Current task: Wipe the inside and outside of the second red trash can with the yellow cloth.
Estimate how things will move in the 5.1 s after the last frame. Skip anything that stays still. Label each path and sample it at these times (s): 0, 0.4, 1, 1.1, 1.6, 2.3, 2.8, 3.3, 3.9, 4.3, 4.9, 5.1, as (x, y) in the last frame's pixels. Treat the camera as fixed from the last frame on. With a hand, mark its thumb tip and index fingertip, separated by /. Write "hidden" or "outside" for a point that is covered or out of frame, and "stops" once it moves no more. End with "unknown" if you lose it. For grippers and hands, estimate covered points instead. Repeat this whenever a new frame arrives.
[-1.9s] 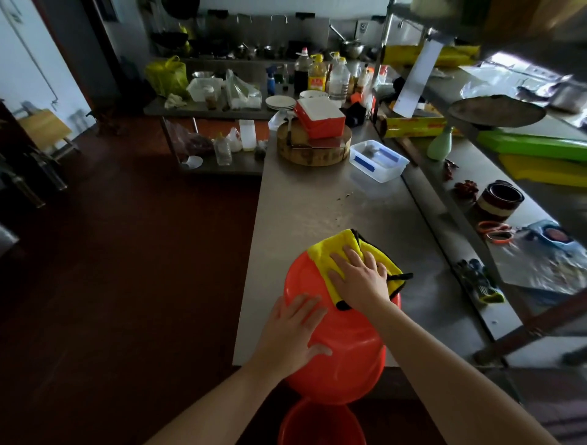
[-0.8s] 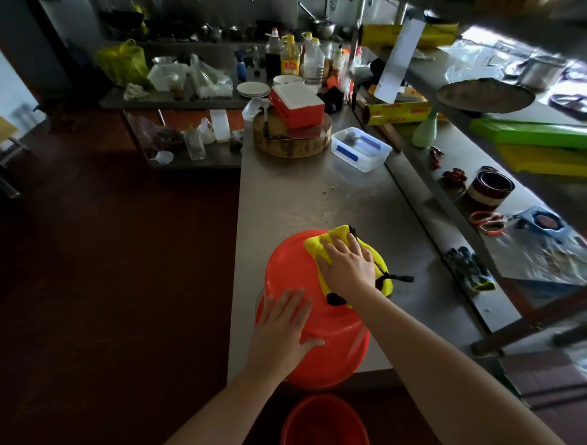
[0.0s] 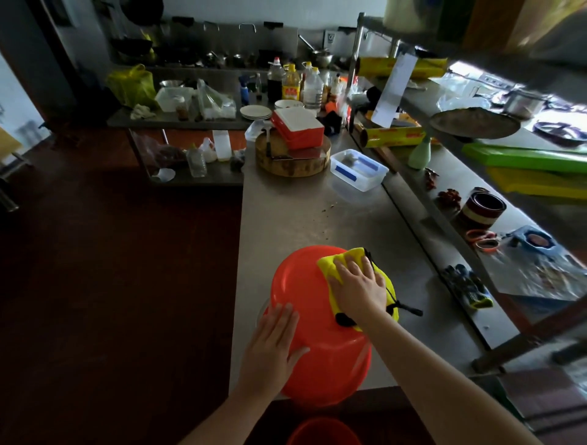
yellow cloth with black trim: (359, 286) (328, 291) (338, 297) (329, 298) (356, 302) (351, 315) (366, 319) (345, 328) (332, 283) (343, 319) (342, 293) (348, 321)
right hand: (329, 275)/(338, 260) (287, 283)/(296, 264) (301, 288)/(309, 269) (291, 291)/(297, 272) (324, 292)/(332, 273) (314, 307)/(320, 286) (340, 311)/(344, 293) (315, 324)/(311, 299) (304, 281)/(298, 261) (312, 316)/(307, 297) (311, 292)/(309, 276) (317, 322)/(314, 302)

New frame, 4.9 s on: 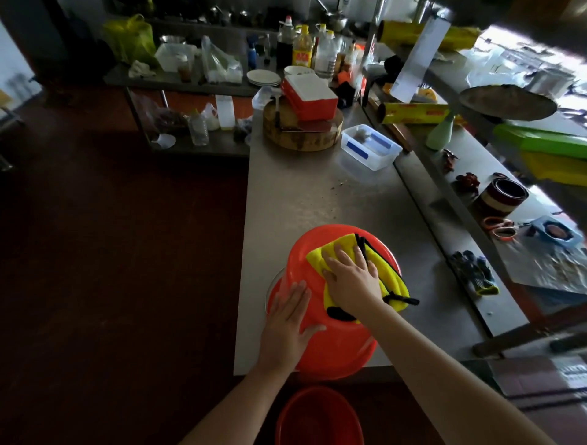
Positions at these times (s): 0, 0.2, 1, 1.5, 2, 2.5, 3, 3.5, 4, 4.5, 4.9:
large red plastic bucket: (337, 302) (338, 302) (339, 302) (341, 302) (344, 301) (346, 299) (347, 299) (345, 300) (343, 299) (348, 302) (347, 306)
yellow cloth with black trim: (358, 275) (363, 305) (363, 296) (366, 266) (372, 307) (373, 265) (380, 307) (353, 282) (363, 255) (395, 291) (389, 321)
right hand: (326, 273)/(323, 256) (331, 303)/(328, 283) (332, 292)/(329, 272) (337, 253)/(335, 241) (344, 304)/(340, 282) (346, 254)/(345, 241) (353, 297)/(351, 277) (317, 271)/(316, 253) (333, 243)/(332, 231) (376, 279)/(375, 266) (368, 313)/(365, 299)

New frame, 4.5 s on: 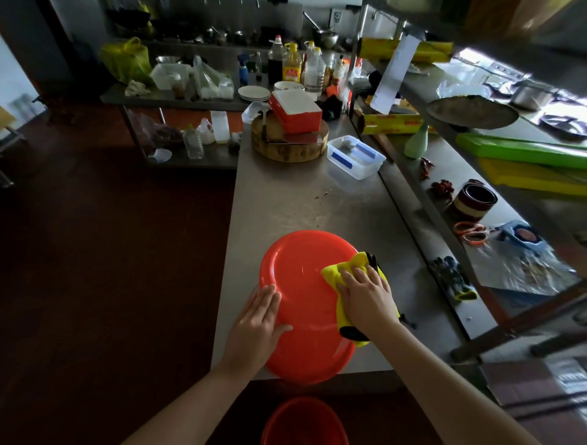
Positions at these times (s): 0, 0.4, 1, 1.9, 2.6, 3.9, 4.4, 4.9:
yellow cloth with black trim: (359, 295) (350, 323) (323, 311) (327, 248) (363, 295) (307, 305) (297, 274) (319, 254)
left hand: (291, 326)/(275, 293) (291, 325)/(274, 293) (288, 324)/(275, 291) (292, 326)/(277, 293) (293, 324)/(276, 291) (268, 322)/(269, 294) (267, 306)/(263, 277) (273, 300)/(273, 281)
right hand: (340, 283)/(341, 271) (329, 316)/(328, 303) (292, 302)/(286, 285) (298, 242)/(295, 232) (349, 283)/(346, 271) (280, 304)/(269, 282) (272, 262)/(266, 250) (305, 239)/(302, 230)

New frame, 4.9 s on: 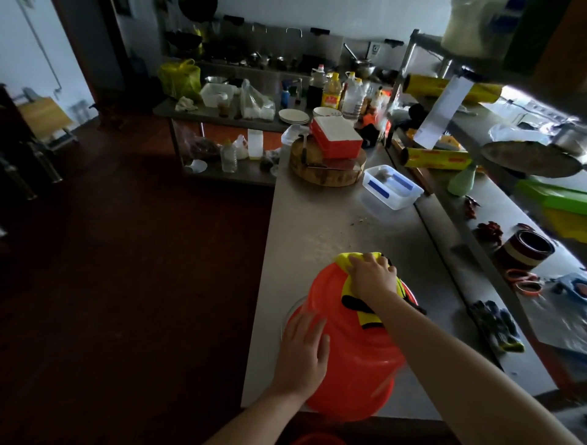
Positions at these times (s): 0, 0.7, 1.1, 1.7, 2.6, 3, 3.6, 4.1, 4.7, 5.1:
yellow cloth with black trim: (369, 287) (403, 328) (389, 346) (388, 345) (372, 326) (369, 330) (389, 349) (388, 350) (394, 315) (393, 285)
left hand: (327, 333)/(326, 312) (339, 332)/(322, 315) (342, 321)/(329, 310) (365, 305)/(365, 301) (369, 361)/(370, 333) (366, 335)/(374, 325) (379, 324)/(378, 313) (382, 316)/(382, 303) (368, 261)/(363, 251) (389, 181)/(384, 163)
right hand: (356, 270)/(352, 261) (386, 310)/(380, 296) (367, 313)/(365, 303) (399, 303)/(399, 288) (398, 334)/(392, 323) (387, 358)/(382, 325) (389, 310)/(390, 316) (385, 315)/(383, 309) (429, 251)/(428, 253) (444, 199)/(446, 197)

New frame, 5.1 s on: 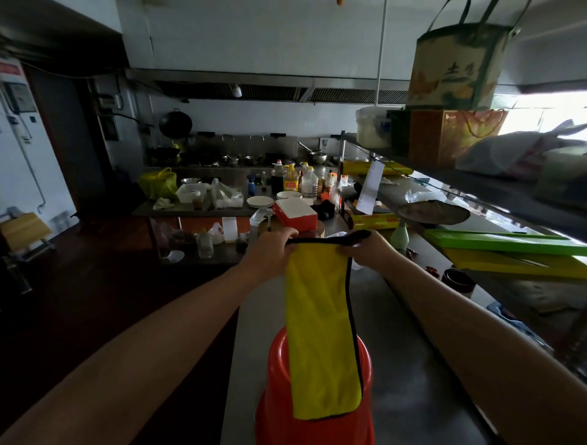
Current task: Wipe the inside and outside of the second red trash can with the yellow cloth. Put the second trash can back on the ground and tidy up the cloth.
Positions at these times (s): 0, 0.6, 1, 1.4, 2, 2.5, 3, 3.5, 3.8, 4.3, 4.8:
yellow cloth with black trim: (322, 326) (320, 260) (322, 365) (321, 347) (322, 329) (317, 318) (415, 338) (467, 415) (470, 424) (431, 434) (423, 431)
left hand: (301, 244)/(298, 231) (299, 243)/(301, 235) (297, 417)/(303, 406) (296, 335)/(298, 329) (307, 304)/(310, 298) (311, 325)/(316, 318) (407, 318)/(386, 291) (446, 397)/(441, 390) (449, 414)/(443, 413) outside/(412, 435) outside/(420, 433)
right hand: (346, 251)/(349, 249) (355, 252)/(351, 246) (364, 414)/(358, 406) (345, 338)/(350, 342) (335, 306)/(340, 294) (334, 346)/(327, 322) (419, 307)/(413, 295) (476, 386)/(462, 375) (465, 391)/(444, 382) (433, 441)/(419, 417) outside/(427, 425)

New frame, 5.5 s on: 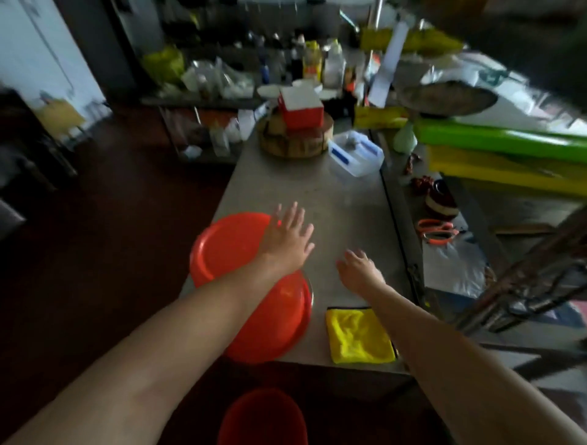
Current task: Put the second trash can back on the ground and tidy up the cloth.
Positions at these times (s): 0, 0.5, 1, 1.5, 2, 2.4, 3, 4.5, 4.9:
large red plastic bucket: (251, 286) (248, 284) (239, 271) (236, 283) (231, 320) (232, 320) (226, 387) outside outside
left hand: (305, 241)/(302, 221) (228, 255)/(209, 228) (213, 251)/(182, 215) (189, 244)/(189, 245) (212, 312)/(198, 268) (212, 318)/(196, 264) (221, 349)/(219, 319) outside outside
right hand: (333, 258)/(338, 248) (258, 258)/(280, 220) (253, 236)/(283, 214) (250, 238)/(259, 235) (221, 300)/(245, 250) (231, 286)/(239, 233) (225, 358)/(237, 316) outside outside

